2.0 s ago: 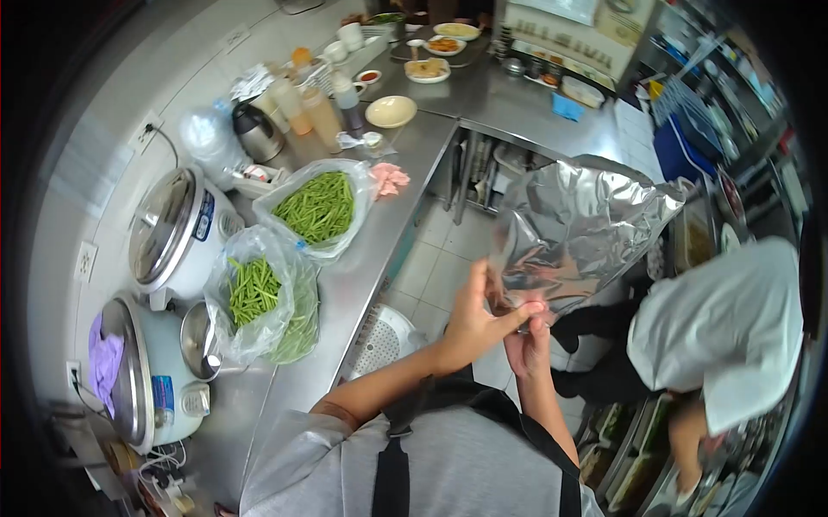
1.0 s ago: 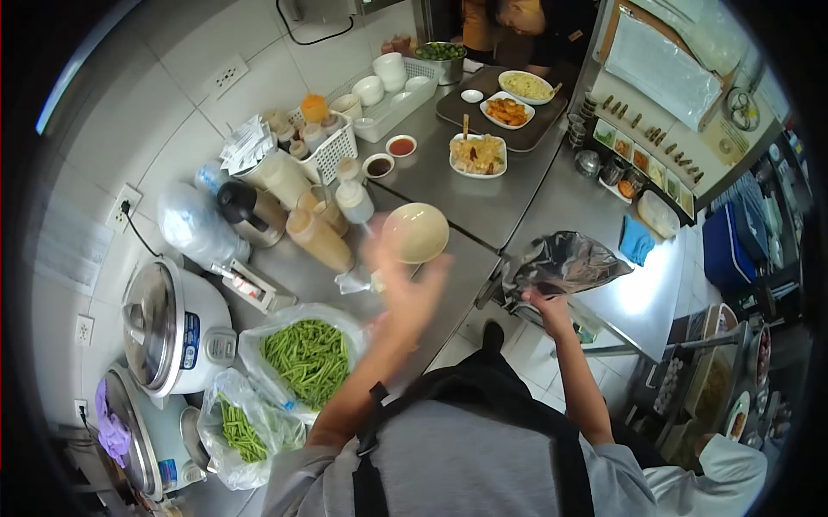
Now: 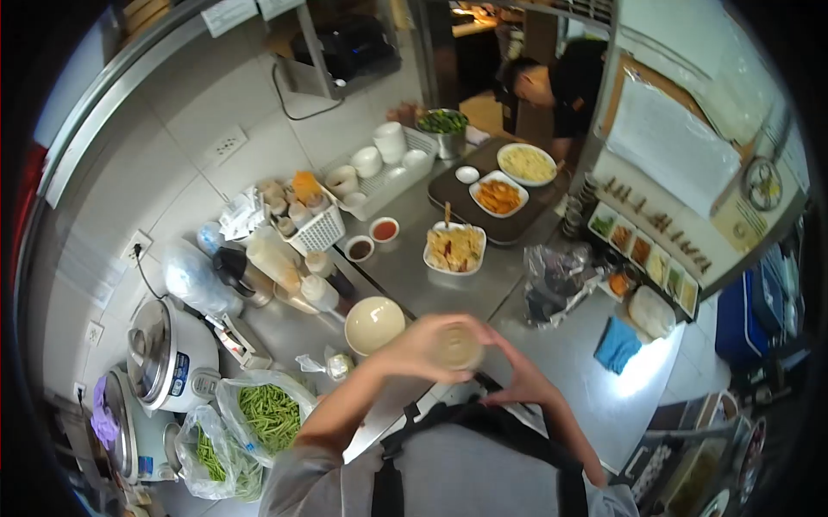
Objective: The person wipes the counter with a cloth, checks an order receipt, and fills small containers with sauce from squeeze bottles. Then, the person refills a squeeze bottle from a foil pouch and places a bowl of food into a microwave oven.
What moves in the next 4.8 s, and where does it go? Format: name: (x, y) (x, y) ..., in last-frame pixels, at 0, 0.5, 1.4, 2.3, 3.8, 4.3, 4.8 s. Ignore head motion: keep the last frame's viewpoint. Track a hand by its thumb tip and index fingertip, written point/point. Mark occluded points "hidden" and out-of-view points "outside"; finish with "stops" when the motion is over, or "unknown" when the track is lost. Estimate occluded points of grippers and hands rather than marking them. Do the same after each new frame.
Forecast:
silver foil pouch: (559, 280) (559, 280) (559, 280) (559, 280) (559, 280) (673, 291) (635, 330)
translucent yellowish squeeze bottle: (457, 352) (540, 357) (549, 336) (559, 352) (549, 352) stops
squeeze bottle cap: (455, 344) (541, 354) (560, 332) (572, 346) (477, 318) stops
left hand: (469, 379)/(485, 340) (542, 375)/(548, 352) (571, 352)/(561, 327) (572, 364)/(589, 323) (566, 272)/(568, 251) (705, 265)/(691, 271) (601, 303)/(598, 298)
right hand: (483, 394)/(496, 331) (504, 361)/(535, 349) (529, 348)/(559, 336) (535, 360)/(565, 339) (586, 380)/(600, 369) (631, 352)/(635, 337) (672, 385)/(674, 372)

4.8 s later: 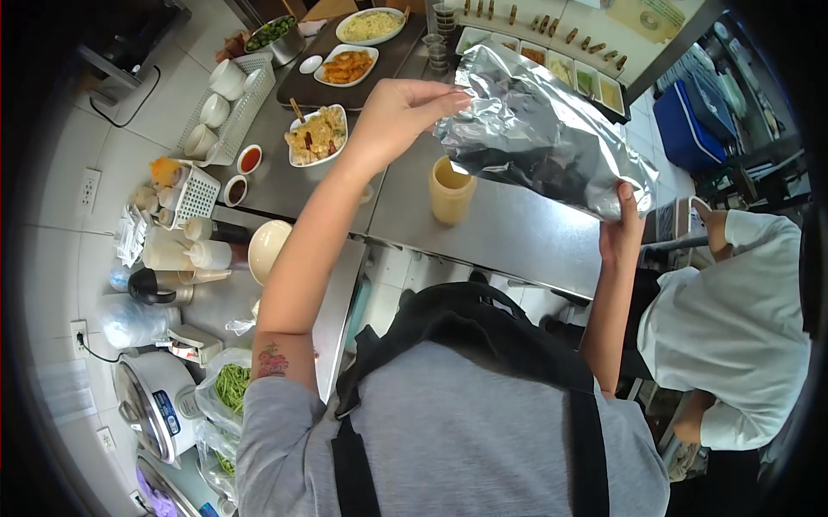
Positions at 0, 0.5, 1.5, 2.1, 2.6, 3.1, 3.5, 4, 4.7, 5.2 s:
silver foil pouch: (541, 129) (546, 147) (527, 143) (515, 137) (507, 124) (500, 122) (506, 122) (508, 125) (503, 123) (515, 124)
left hand: (460, 104)/(460, 103) (436, 126)/(443, 120) (417, 151)/(431, 142) (416, 154)/(427, 137) (399, 157)/(410, 140) (357, 132)/(355, 102) (421, 167)/(408, 158) (420, 163)/(414, 153) (419, 164)/(410, 155) (422, 164)/(417, 154)
right hand: (623, 187)/(620, 171) (633, 179)/(656, 147) (608, 147)/(649, 84) (589, 123)/(627, 63) (603, 109)/(625, 53) (608, 95)/(621, 47) (611, 98)/(620, 55) (614, 106)/(628, 62) (607, 109)/(625, 61) (628, 108)/(650, 72)

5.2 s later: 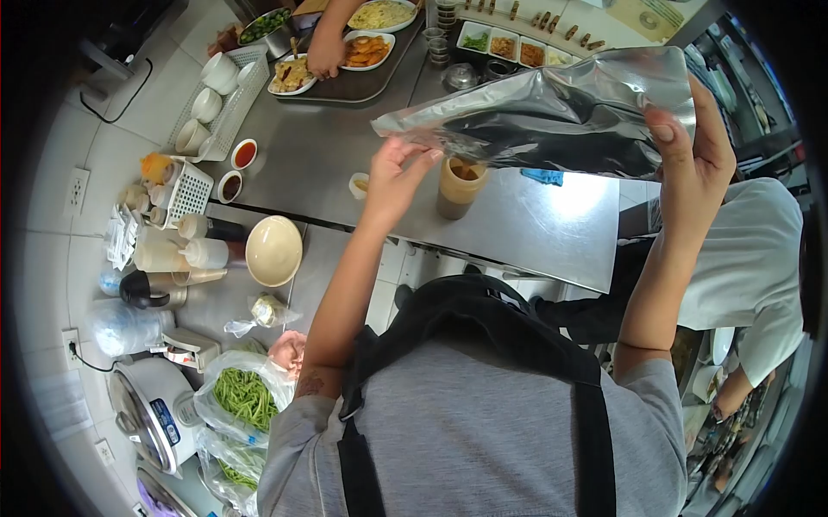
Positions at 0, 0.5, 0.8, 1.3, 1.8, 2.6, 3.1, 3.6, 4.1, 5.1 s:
silver foil pouch: (543, 116) (543, 112) (543, 107) (545, 110) (558, 99) (573, 122) (555, 109) (544, 97) (526, 96) (507, 89)
left hand: (438, 154)/(432, 144) (439, 158)/(435, 145) (414, 142)/(396, 97) (408, 129)/(382, 76) (468, 116)/(469, 71) (661, 119)/(641, 58) (635, 94)/(606, 48) (627, 61)/(629, 19) (572, 33)/(567, 29) (534, 21)/(536, 23)
right hand: (654, 108)/(670, 76) (632, 114)/(653, 57) (631, 104)/(649, 56) (633, 106)/(648, 60) (636, 141)/(655, 51) (618, 158)/(648, 139) (619, 145)/(640, 146) (611, 84)/(610, 67) (610, 77)/(598, 49) (596, 107)/(591, 77)

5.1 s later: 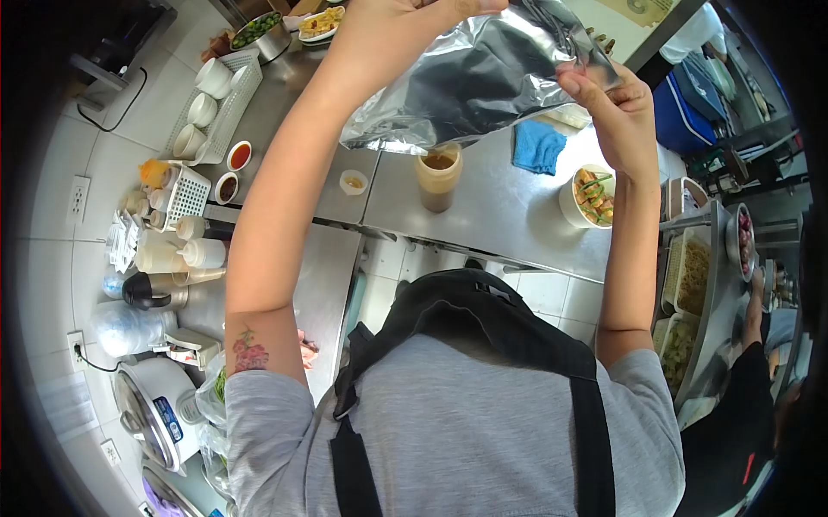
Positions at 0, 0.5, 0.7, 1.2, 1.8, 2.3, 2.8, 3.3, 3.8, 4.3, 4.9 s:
silver foil pouch: (472, 75) (463, 74) (468, 68) (465, 64) (468, 67) (473, 73) (473, 75) (484, 74) (492, 78) (496, 77) (488, 76)
left hand: (489, 3)/(494, 6) (483, 18)/(479, 12) (452, 39)/(452, 28) (443, 30)/(440, 24) (445, 32)/(446, 25) (408, 89)/(408, 84) (412, 72)/(413, 70) (404, 102)/(397, 73) (409, 123)/(408, 114) (383, 126)/(376, 75) (417, 99)/(420, 94)
right hand: (568, 86)/(562, 57) (533, 84)/(519, 79) (523, 95)/(513, 98) (498, 107)/(496, 126) (499, 111)/(487, 108) (489, 114)/(477, 107) (478, 129)/(464, 122) (467, 108)/(457, 103) (467, 121)/(457, 116) (464, 119)/(457, 110) (472, 128)/(463, 128)

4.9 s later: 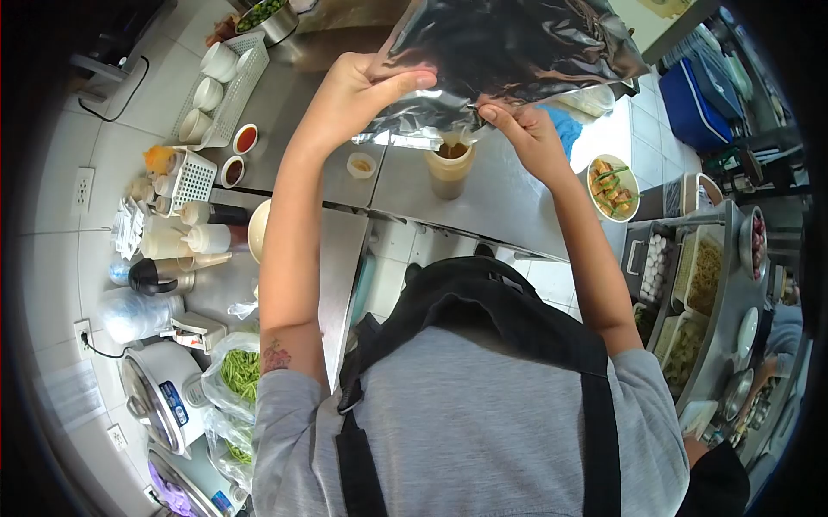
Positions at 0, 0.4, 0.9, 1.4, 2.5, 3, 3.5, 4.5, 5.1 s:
silver foil pouch: (502, 58) (508, 61) (516, 58) (527, 69) (524, 60) (525, 62) (521, 69) (533, 78) (509, 63)
translucent yellowish squeeze bottle: (450, 168) (450, 168) (450, 168) (450, 168) (450, 168) (450, 168) (450, 168) (447, 165) (417, 158)
left hand: (424, 81)/(428, 76) (429, 81)/(436, 78) (394, 75)/(390, 59) (428, 117)/(429, 110) (417, 109)/(421, 101) (424, 118)/(429, 111) (436, 131)/(428, 113) (459, 179)/(434, 141) (432, 167)/(402, 128)
right hand: (484, 113)/(475, 112) (471, 105)/(462, 100) (470, 117)/(460, 112) (466, 126)/(461, 122) (476, 122)/(470, 115) (464, 133)/(460, 122) (458, 136)/(457, 128) (468, 140)/(476, 133) (444, 129)/(452, 116)

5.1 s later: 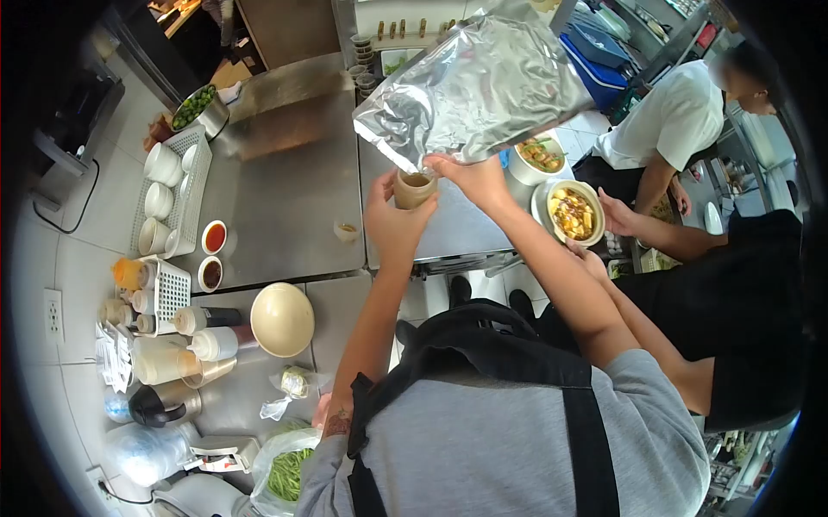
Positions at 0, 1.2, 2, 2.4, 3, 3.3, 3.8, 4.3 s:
silver foil pouch: (472, 93) (571, 132) (588, 133) (595, 106) (655, 94) (700, 112) hidden hidden
translucent yellowish squeeze bottle: (414, 195) (386, 189) stops
left hand: (435, 195)/(397, 171) (597, 268)/(610, 226) (703, 145)/(690, 126) (701, 174)/(708, 165) (618, 167)/(621, 170) (614, 162)/(615, 166) (604, 172)/(609, 172) (459, 232)/(442, 226)
right hand: (435, 161)/(437, 149) (571, 154)/(552, 160) (599, 152)/(594, 156) (611, 118)/(602, 117) (661, 96)/(654, 100) (691, 109)/(688, 117) (628, 111)/(623, 114) (491, 175)/(481, 168)

